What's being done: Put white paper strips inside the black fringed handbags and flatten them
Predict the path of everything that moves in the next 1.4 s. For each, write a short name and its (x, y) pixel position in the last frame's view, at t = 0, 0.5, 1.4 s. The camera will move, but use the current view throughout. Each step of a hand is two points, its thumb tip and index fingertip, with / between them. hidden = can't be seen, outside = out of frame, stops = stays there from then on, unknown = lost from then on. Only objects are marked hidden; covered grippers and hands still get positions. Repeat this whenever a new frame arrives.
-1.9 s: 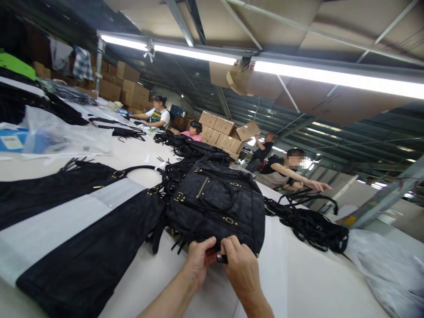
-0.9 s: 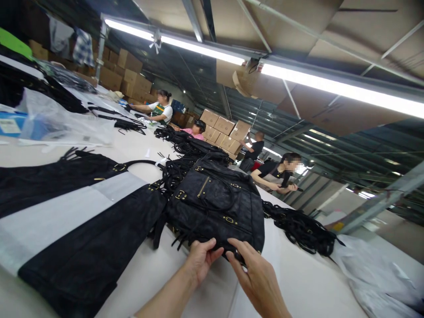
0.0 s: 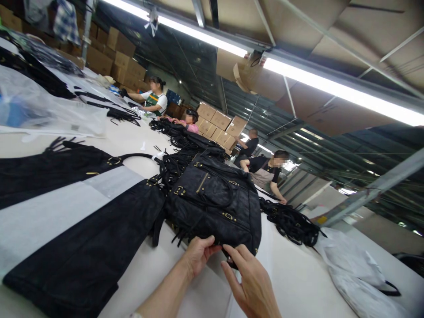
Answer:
small black lighter: (231, 261) (227, 251) (225, 250)
right hand: (225, 261)/(224, 250) (227, 249)/(228, 251) (222, 249)/(225, 253)

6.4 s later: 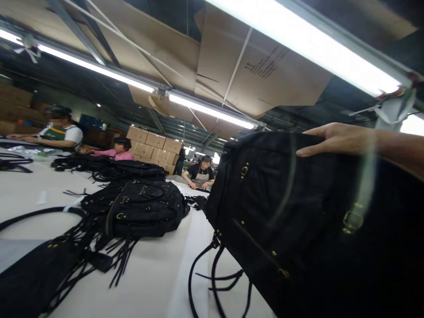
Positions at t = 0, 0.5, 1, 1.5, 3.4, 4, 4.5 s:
black fringed handbag: (305, 225) (257, 211) (205, 226) (191, 307) hidden (204, 267) (203, 265)
right hand: (305, 145)/(295, 149) (253, 153)/(252, 147) (228, 271)/(209, 260) outside (220, 221)/(216, 223) (220, 236)/(216, 232) (220, 239)/(217, 231)

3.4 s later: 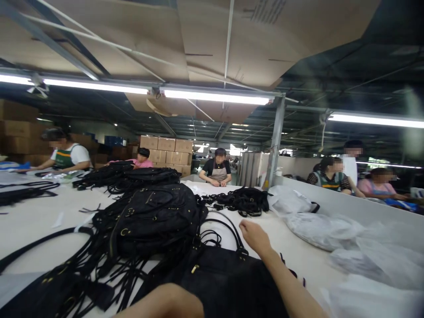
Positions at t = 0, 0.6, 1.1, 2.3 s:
black fringed handbag: hidden (233, 288) (232, 286) (215, 279)
right hand: (244, 226)/(239, 228) (248, 244)/(242, 238) (249, 250)/(243, 238) (237, 221)/(238, 221)

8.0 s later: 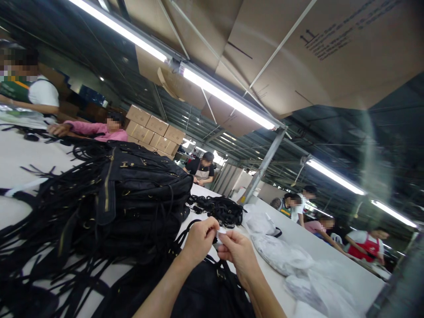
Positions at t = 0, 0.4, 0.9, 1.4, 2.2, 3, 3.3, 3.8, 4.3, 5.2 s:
black fringed handbag: (205, 294) (205, 296) (203, 297) (203, 301) outside outside outside outside outside outside
small white paper strip: (219, 237) (219, 234) (223, 225) (219, 219) (211, 230) (204, 224) stops
left hand: (212, 231)/(218, 234) (211, 231)/(218, 235) (213, 237)/(224, 236) (202, 237)/(221, 234) (216, 242)/(226, 244) outside outside outside outside outside
right hand: (217, 232)/(221, 239) (220, 227)/(220, 231) (224, 216)/(224, 223) (226, 204)/(225, 210) unknown

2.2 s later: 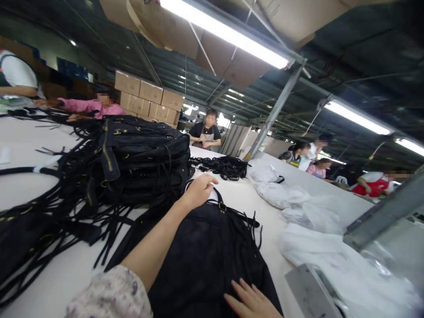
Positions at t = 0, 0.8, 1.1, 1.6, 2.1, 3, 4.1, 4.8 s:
black fringed handbag: (199, 261) (197, 286) (197, 283) (202, 285) (201, 278) (208, 268) (201, 258) (193, 254)
small white paper strip: (212, 182) (204, 178) stops
left hand: (210, 187)/(219, 187) outside/(174, 317) outside outside (180, 313)/(176, 317) (202, 274)/(192, 281) (204, 253)/(195, 259) unknown

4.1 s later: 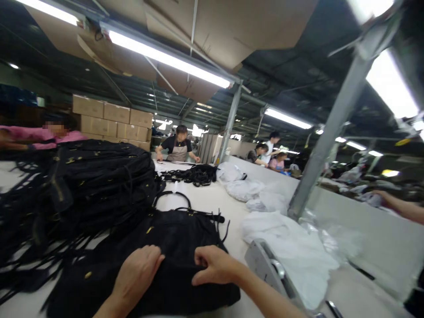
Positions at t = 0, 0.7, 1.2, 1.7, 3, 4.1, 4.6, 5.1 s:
black fringed handbag: (159, 261) (154, 260) (151, 260) (155, 259) (154, 261) (161, 254) (176, 254) (178, 254)

